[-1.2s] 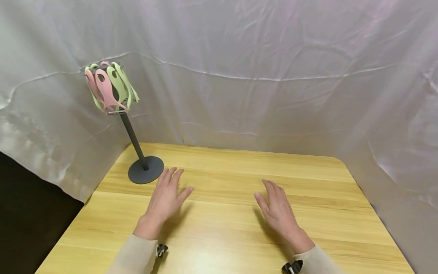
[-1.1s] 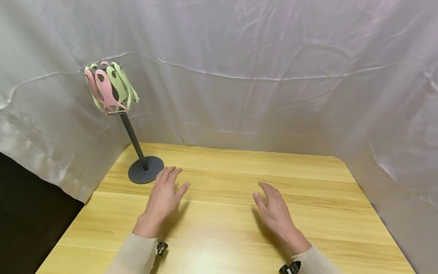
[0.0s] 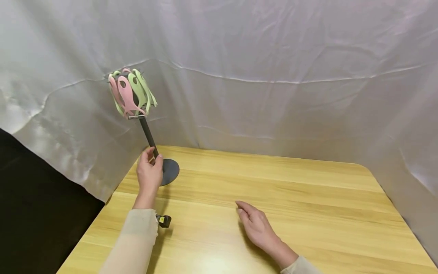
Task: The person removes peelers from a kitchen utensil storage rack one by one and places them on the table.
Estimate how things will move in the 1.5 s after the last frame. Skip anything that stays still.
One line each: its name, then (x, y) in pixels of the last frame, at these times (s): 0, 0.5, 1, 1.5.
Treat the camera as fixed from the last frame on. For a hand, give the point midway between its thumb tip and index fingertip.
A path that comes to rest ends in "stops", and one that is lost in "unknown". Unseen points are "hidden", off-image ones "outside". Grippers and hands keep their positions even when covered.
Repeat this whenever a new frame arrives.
left hand: (159, 151) (152, 142) (158, 142) (158, 140)

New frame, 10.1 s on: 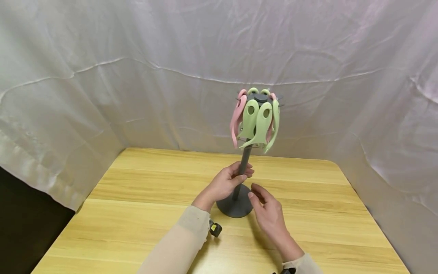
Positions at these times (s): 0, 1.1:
right hand: (252, 188) (275, 153)

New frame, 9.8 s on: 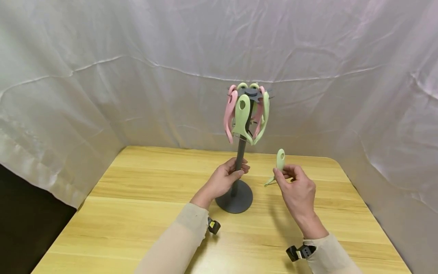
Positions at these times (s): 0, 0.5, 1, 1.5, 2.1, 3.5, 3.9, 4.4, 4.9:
light green peeler: (280, 165) (272, 178) (268, 186) (266, 189) (265, 190) stops
right hand: (280, 169) (274, 180) (270, 186) (268, 190) (269, 191) (269, 192) (270, 192) (269, 190) (269, 181)

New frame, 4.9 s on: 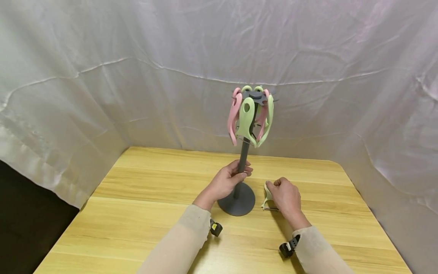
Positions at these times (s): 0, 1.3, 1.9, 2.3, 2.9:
right hand: (272, 184) (271, 171) (278, 148) (277, 133) (270, 122)

